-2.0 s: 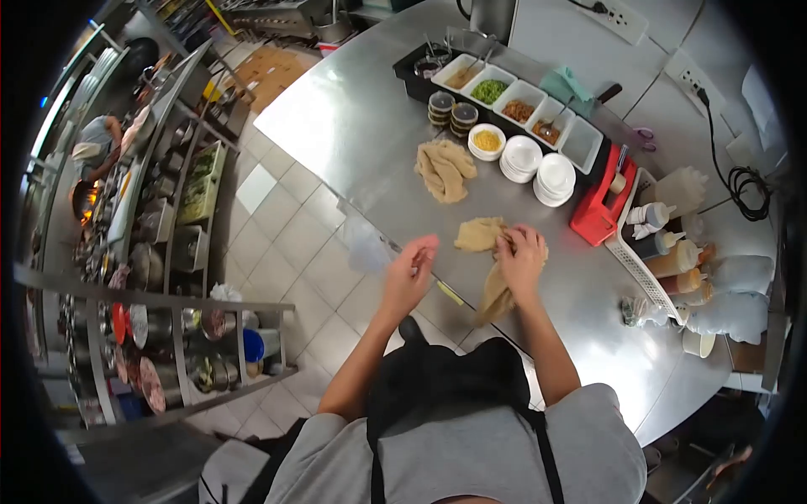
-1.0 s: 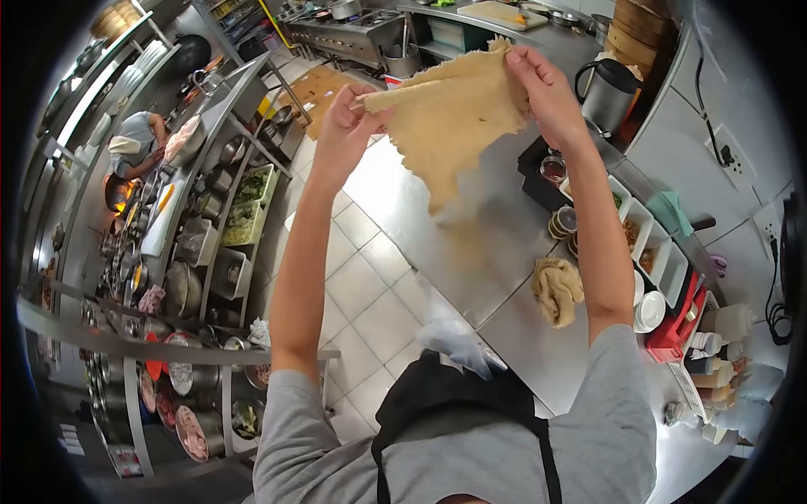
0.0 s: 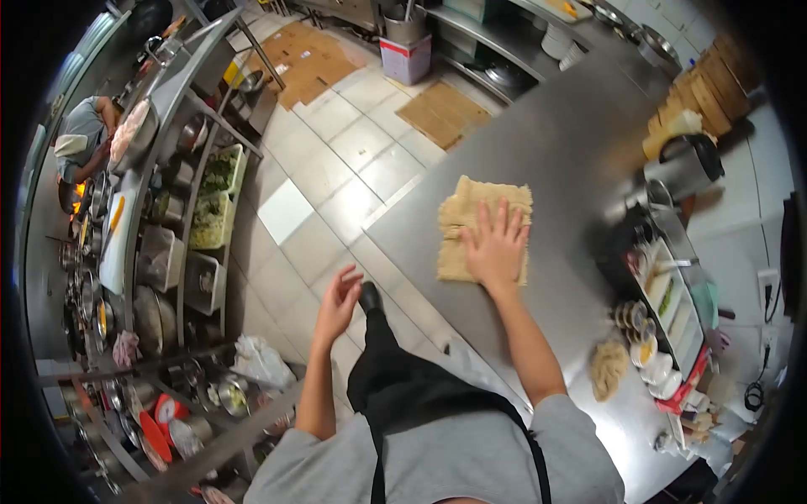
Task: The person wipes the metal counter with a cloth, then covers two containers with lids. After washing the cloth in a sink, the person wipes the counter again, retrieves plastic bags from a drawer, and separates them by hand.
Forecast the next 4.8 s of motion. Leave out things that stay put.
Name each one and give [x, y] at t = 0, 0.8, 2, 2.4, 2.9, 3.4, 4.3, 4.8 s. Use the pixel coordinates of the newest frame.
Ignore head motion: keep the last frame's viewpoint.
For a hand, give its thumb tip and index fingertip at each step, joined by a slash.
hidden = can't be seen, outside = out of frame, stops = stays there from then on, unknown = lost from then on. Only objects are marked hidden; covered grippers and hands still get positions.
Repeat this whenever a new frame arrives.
tan cleaning cloth: [483, 227] [546, 123] [177, 52] [182, 55] [180, 57] [186, 61] [184, 54] [185, 49]
chrome faucet handle: hidden [142, 55] [164, 53] [163, 63] stops
left hand: [360, 282]/[357, 261] [263, 121]/[269, 116] [170, 50]/[169, 57] [176, 53]/[175, 60] [170, 57]/[172, 60] [178, 64]/[180, 67] [181, 57]/[182, 57] [177, 49]/[179, 51]
right hand: [473, 223]/[495, 195] [517, 106]/[534, 110] [166, 56]/[167, 55] [163, 64]/[167, 64] [169, 57]/[170, 58] [179, 63]/[178, 66] [172, 60]/[174, 62] [168, 63]/[169, 65]

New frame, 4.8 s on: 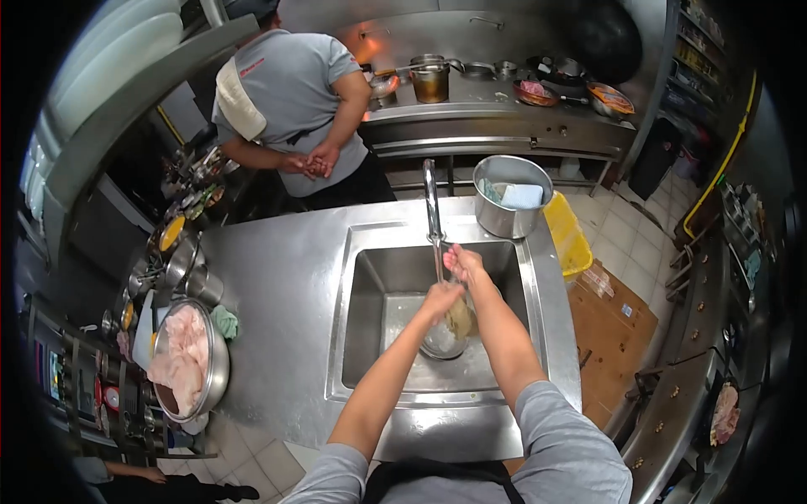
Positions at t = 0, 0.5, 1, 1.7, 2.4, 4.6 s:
tan cleaning cloth: [459, 316] [443, 301] [429, 335] [416, 339] hidden outside
left hand: [460, 285]/[460, 289] [443, 289]/[435, 280] [411, 313]/[422, 315] [450, 375]/[441, 367] [446, 346]/[442, 340] outside
right hand: [453, 238]/[448, 246] [448, 276]/[438, 286] [439, 307]/[426, 311] [391, 340]/[398, 351] [375, 301]/[391, 317] outside

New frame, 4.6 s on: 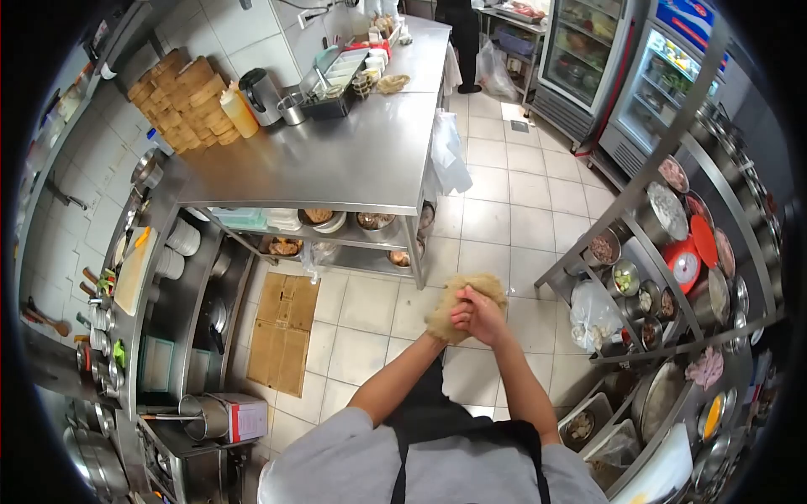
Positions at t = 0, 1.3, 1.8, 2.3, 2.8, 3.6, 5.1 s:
tan cleaning cloth: [464, 302] [384, 192] [367, 185] [367, 223] [372, 221] [415, 83] [419, 33]
tan cleaning cloth: [392, 84] [377, 139] [370, 96] [304, 146] [292, 146] [418, 58] [428, 25]
left hand: [449, 289]/[446, 297] [385, 193]/[358, 188] [347, 183]/[340, 190] [349, 221]/[341, 235] [352, 234]/[342, 240] [414, 77]/[395, 84] [420, 37]/[411, 32]
right hand: [471, 284]/[458, 294] [398, 188]/[379, 192] [359, 138]/[346, 130] [276, 142]/[271, 135] [282, 166]/[277, 155] [398, 70]/[392, 66] [420, 23]/[419, 21]

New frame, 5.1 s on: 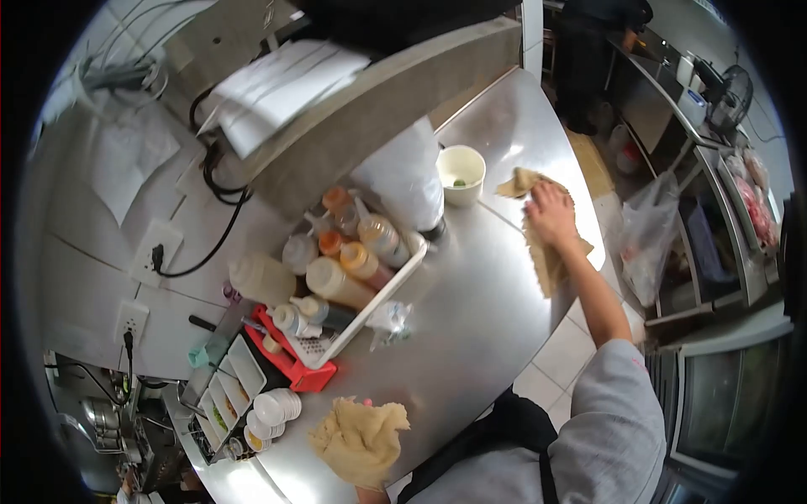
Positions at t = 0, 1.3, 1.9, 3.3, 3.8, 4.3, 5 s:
tan cleaning cloth: [361, 440] [309, 466] [346, 473] outside outside outside [475, 429]
tan cleaning cloth: [545, 229] [406, 386] [420, 375] [339, 406] stops
left hand: [384, 418]/[359, 402] [309, 441]/[315, 410] [335, 485]/[325, 468] outside/[301, 502] [386, 462]/[370, 467] [388, 408]/[376, 409] [449, 402]/[449, 383]
right hand: [530, 201]/[538, 182] [355, 420]/[355, 407] [427, 399]/[418, 375] [322, 502]/[323, 493] [411, 474]/[429, 465] [523, 388]/[539, 374] [531, 379]/[526, 364]

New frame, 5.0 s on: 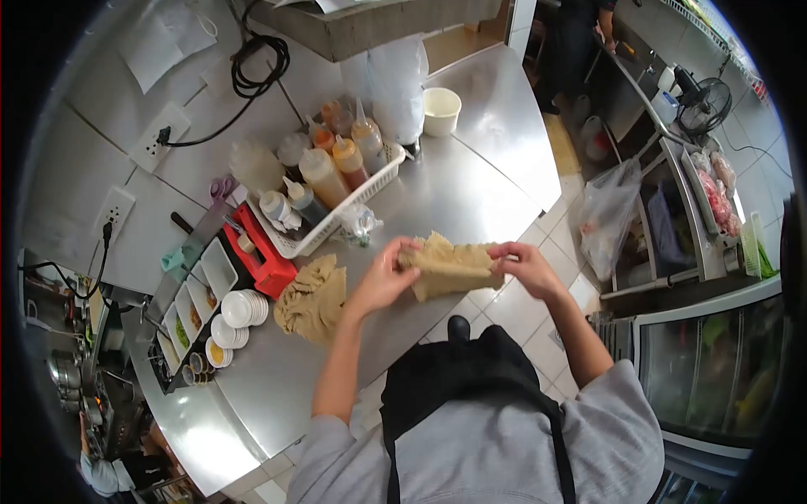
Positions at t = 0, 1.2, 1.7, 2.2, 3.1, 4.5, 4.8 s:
tan cleaning cloth: [451, 266] [517, 166] [437, 191] [445, 229] [455, 208] stops
tan cleaning cloth: [311, 300] [311, 300] [309, 301] [289, 310] [314, 288] [310, 307] [298, 366]
left hand: [422, 274]/[422, 255] [399, 299]/[393, 274] [331, 321]/[318, 304] [333, 284]/[326, 262] [423, 77]/[382, 65] [282, 314]/[273, 314] [274, 342]/[263, 325]
right hand: [496, 266]/[490, 254] [507, 174]/[512, 159] [436, 202]/[434, 184] [413, 123]/[442, 98] [455, 210]/[448, 191] [383, 268]/[375, 255] [272, 285]/[266, 295]

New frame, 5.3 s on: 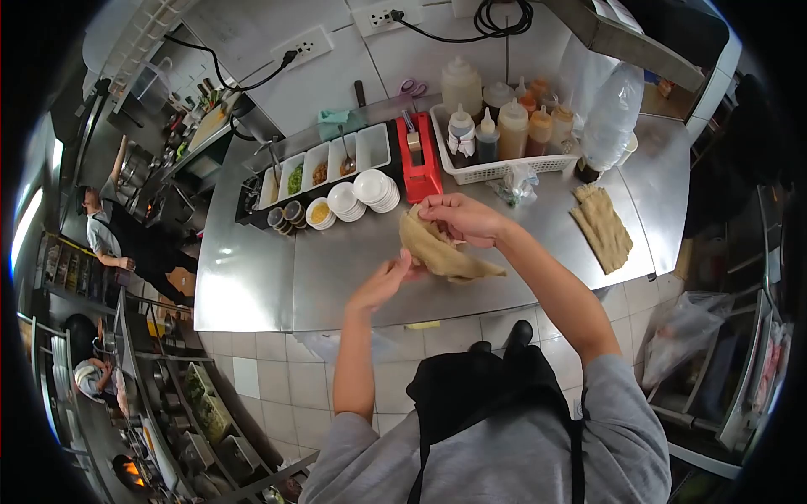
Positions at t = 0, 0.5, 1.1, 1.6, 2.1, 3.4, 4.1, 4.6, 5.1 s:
tan cleaning cloth: [603, 228] [603, 228] [603, 228] [603, 228] [603, 228] [603, 228] [603, 228] [571, 236] [468, 217]
tan cleaning cloth: [441, 249] [408, 197] [429, 209] [454, 264] [467, 281] [443, 199] [467, 261] [454, 276] [406, 278]
left hand: [419, 253]/[427, 262] [354, 184]/[365, 181] [377, 233]/[384, 215] [423, 257]/[416, 258] [420, 272]/[418, 274] [388, 173]/[377, 163] [450, 263]/[448, 247] [464, 292]/[470, 278] [406, 314]/[362, 287]
right hand: [424, 208]/[421, 215] [461, 134]/[455, 144] [495, 188]/[508, 193] [468, 238]/[472, 233] [496, 252]/[501, 250] [479, 146]/[473, 140] [522, 236]/[521, 219] [560, 249]/[555, 226] [457, 213]/[450, 200]

